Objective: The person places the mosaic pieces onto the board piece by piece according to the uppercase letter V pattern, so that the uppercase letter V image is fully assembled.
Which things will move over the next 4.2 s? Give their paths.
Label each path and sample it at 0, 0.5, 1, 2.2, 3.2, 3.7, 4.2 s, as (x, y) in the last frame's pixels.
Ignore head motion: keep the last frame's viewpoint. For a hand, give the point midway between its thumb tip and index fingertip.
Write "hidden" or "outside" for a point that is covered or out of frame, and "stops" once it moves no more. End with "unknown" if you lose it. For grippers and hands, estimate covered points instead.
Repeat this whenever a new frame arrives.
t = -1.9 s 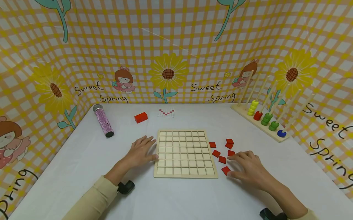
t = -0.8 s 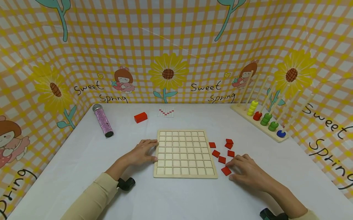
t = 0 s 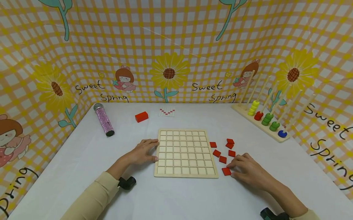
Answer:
red square mosaic tile: (227, 172) (225, 170) (216, 166) (193, 163) (186, 162) stops
right hand: (237, 170) (236, 170) (228, 166) (204, 162) (197, 161) stops

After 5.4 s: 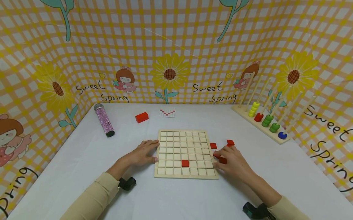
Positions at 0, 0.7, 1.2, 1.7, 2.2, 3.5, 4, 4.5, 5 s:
red square mosaic tile: (223, 161) (223, 161) (223, 161) (223, 161) (220, 159) (190, 157) (182, 157) (177, 156) (177, 156)
right hand: (223, 158) (232, 160) (232, 161) (233, 160) (230, 160) (200, 157) (192, 156) (187, 155) (187, 156)

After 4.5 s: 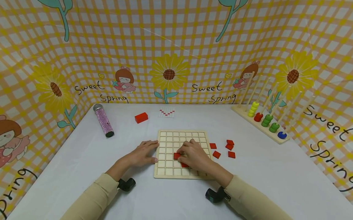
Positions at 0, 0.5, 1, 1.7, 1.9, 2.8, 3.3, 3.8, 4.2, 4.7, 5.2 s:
red square mosaic tile: (217, 155) (217, 155) (217, 155) (217, 155) (217, 155) (217, 155) (217, 154) (217, 154) (217, 153) (210, 151) (197, 150)
right hand: (187, 156) (186, 156) (187, 156) (195, 153) (202, 151) (224, 153) (226, 154) (228, 153) (228, 152) (221, 151) (208, 149)

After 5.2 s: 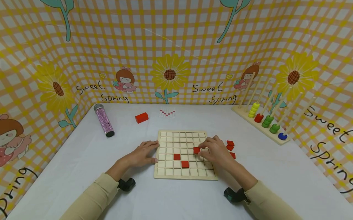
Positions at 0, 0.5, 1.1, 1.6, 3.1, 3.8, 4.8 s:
red square mosaic tile: (197, 150) (180, 150) (171, 150) stops
right hand: (208, 150) (192, 150) (182, 150) (181, 150) (188, 148) (209, 146) (223, 145)

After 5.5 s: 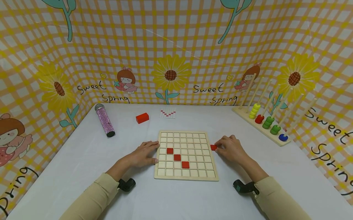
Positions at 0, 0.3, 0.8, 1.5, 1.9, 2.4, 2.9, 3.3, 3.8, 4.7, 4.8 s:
red square mosaic tile: (213, 147) (215, 147) (212, 146) (193, 144) (180, 143) (169, 142) (164, 142) (164, 143) stops
right hand: (225, 146) (225, 146) (222, 146) (204, 144) (191, 143) (180, 143) (175, 142) (175, 143) (175, 144) (177, 141) (179, 140)

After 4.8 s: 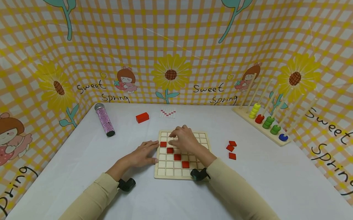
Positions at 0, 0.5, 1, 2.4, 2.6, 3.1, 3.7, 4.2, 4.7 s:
red square mosaic tile: (232, 156) (232, 156) hidden (232, 156) (232, 156) (232, 156) (225, 154) (212, 154) (200, 156)
right hand: (179, 140) (196, 140) (217, 145) (242, 156) (242, 156) (243, 156) (235, 154) (223, 154) (211, 156)

